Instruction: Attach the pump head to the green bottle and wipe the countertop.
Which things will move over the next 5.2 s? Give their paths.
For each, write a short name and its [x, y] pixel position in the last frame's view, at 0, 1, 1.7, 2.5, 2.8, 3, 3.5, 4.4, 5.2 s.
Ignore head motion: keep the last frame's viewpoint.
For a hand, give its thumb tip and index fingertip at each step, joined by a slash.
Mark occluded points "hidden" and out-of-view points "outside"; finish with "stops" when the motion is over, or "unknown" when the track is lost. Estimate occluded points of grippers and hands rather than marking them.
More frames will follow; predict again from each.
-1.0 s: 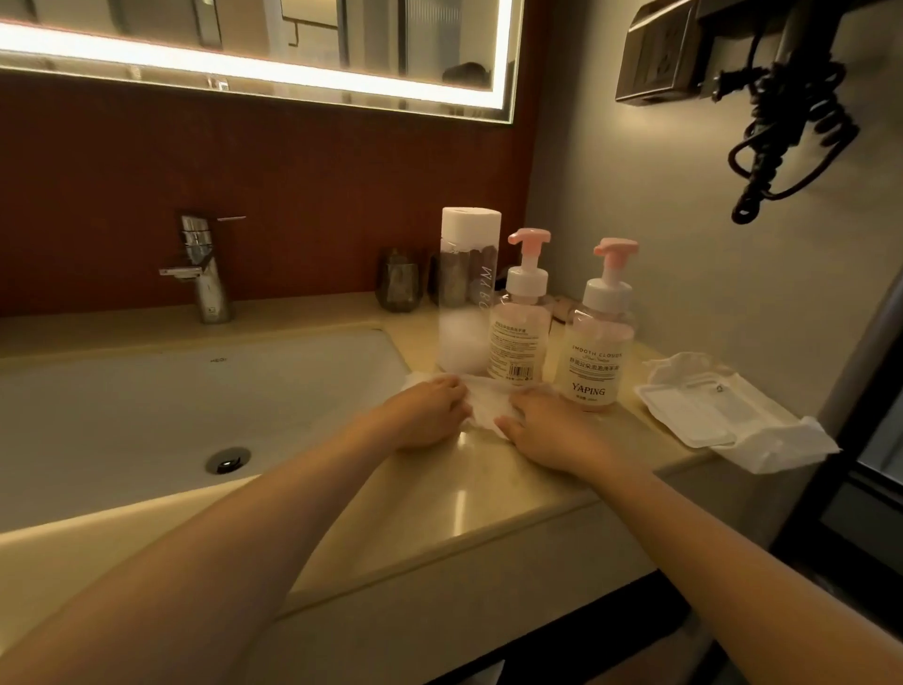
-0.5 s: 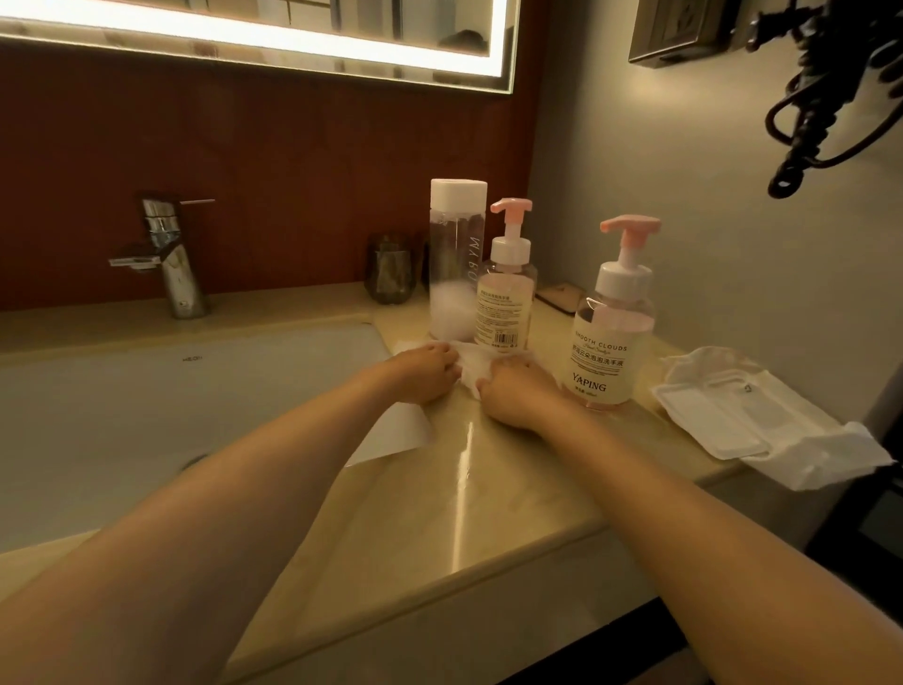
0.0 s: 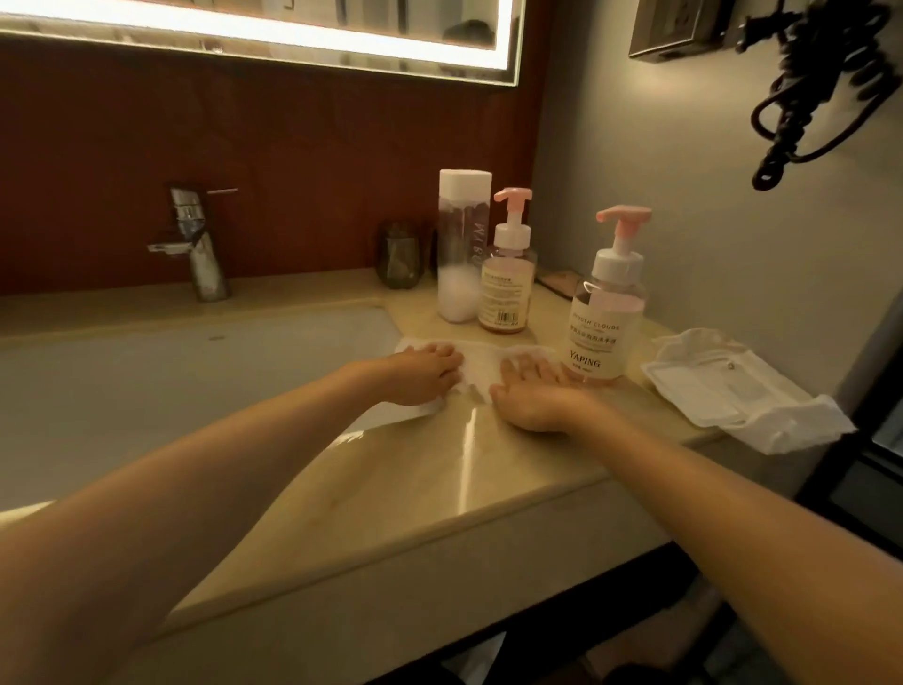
white wet wipe: [480, 369] [96, 563] outside outside outside outside outside outside [522, 448]
left hand: [455, 374]/[457, 353] [12, 613]/[69, 530] outside outside outside outside outside outside [492, 465]/[490, 434]
right hand: [492, 386]/[505, 359] [132, 581]/[175, 494] outside outside outside outside outside outside [544, 472]/[547, 417]

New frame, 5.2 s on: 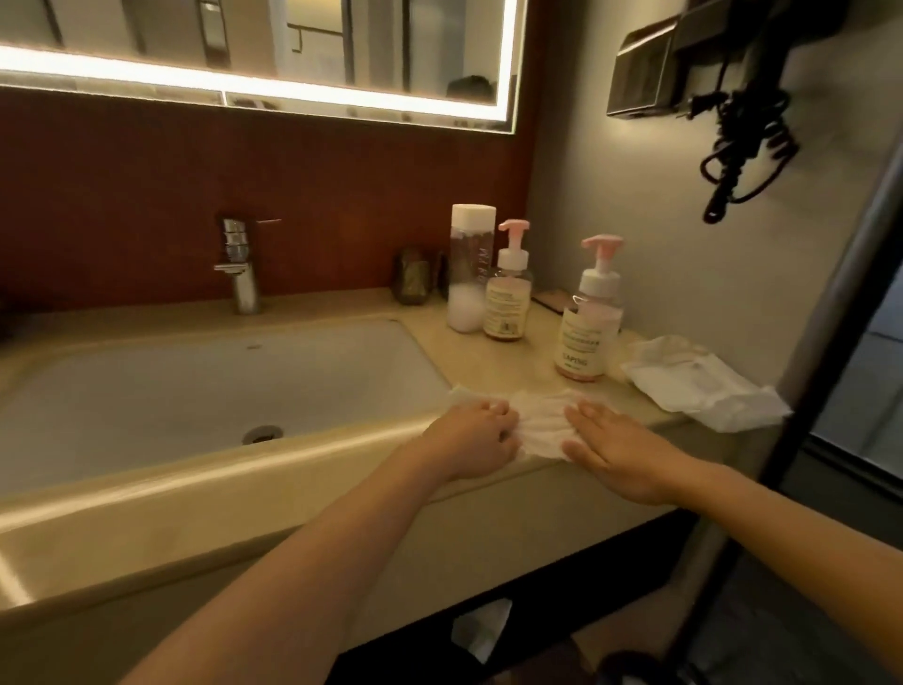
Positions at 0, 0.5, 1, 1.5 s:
white wet wipe: [540, 422] [571, 420] [691, 601] outside
left hand: [518, 433]/[515, 412] [544, 453]/[536, 433] [632, 571]/[626, 572] [701, 666]/[706, 674]
right hand: [559, 439]/[560, 401] [627, 456]/[625, 452] [740, 598]/[743, 609] outside

